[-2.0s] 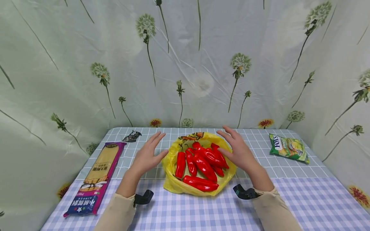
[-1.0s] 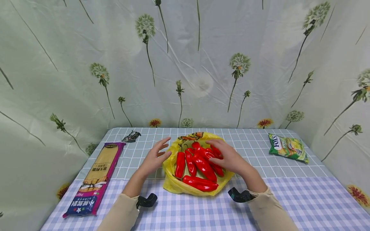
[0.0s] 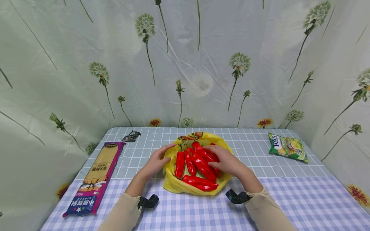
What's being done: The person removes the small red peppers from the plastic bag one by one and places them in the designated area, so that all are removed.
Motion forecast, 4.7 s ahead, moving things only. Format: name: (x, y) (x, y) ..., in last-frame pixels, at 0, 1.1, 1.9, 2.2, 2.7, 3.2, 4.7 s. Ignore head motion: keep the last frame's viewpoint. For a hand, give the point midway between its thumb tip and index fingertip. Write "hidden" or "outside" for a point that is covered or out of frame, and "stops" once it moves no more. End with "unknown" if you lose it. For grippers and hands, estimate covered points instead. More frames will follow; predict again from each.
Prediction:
small red pepper: (206, 153) (205, 154) (212, 142) (220, 136) (231, 133) (235, 140) (238, 148)
right hand: (204, 158) (202, 157) (209, 145) (218, 139) (230, 134) (234, 139) (238, 145)

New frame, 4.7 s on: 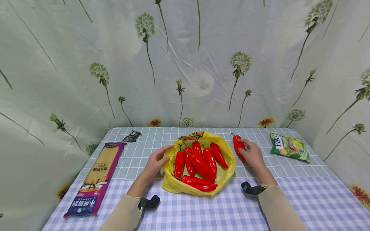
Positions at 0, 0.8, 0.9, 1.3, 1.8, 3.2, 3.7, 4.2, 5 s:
small red pepper: (201, 167) (201, 167) (201, 167) (201, 167) (201, 167) (201, 167) (203, 167) (204, 164) (207, 148)
right hand: (239, 145) (233, 135) (232, 134) (219, 138) (205, 150) (196, 167) (197, 167) (198, 165) (202, 154)

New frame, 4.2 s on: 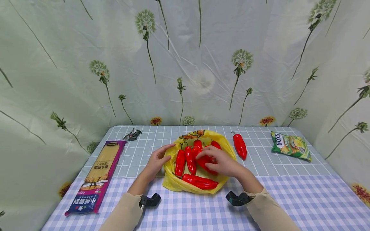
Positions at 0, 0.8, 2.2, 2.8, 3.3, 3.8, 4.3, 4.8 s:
small red pepper: (205, 163) (208, 147) (233, 131) (241, 133) (247, 137) (249, 141) (250, 143) (247, 144)
right hand: (199, 164) (203, 153) (230, 132) (239, 134) (247, 136) (249, 139) (250, 142) (249, 143)

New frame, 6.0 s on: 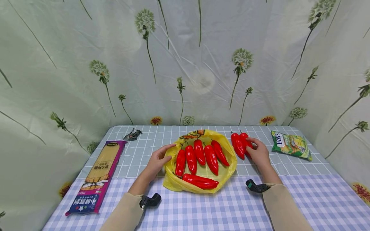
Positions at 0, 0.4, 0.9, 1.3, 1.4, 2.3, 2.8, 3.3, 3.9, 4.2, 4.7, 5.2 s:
right hand: (247, 144) (247, 143) (248, 139) (242, 132) (240, 132) (219, 143) (204, 161) (199, 173) (197, 184) stops

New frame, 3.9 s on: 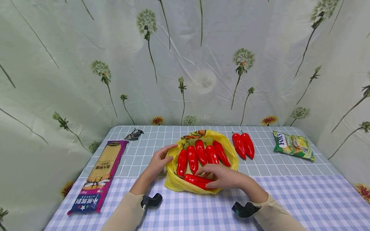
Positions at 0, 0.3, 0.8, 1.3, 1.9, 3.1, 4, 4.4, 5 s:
small red pepper: (201, 182) (201, 183) (202, 183) (201, 181) (203, 175) (211, 148) (230, 134) (237, 130) (248, 131)
right hand: (198, 184) (198, 185) (198, 186) (199, 184) (201, 177) (212, 150) (230, 137) (238, 133) (247, 133)

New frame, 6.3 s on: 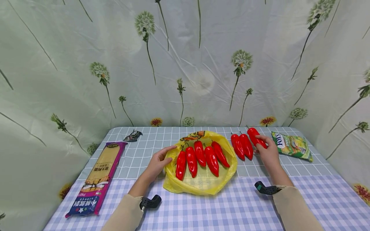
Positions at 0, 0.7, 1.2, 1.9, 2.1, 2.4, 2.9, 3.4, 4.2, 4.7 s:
right hand: (257, 140) (258, 143) (257, 144) (257, 146) (257, 146) (256, 145) (259, 142) (257, 136) (239, 132) (224, 141)

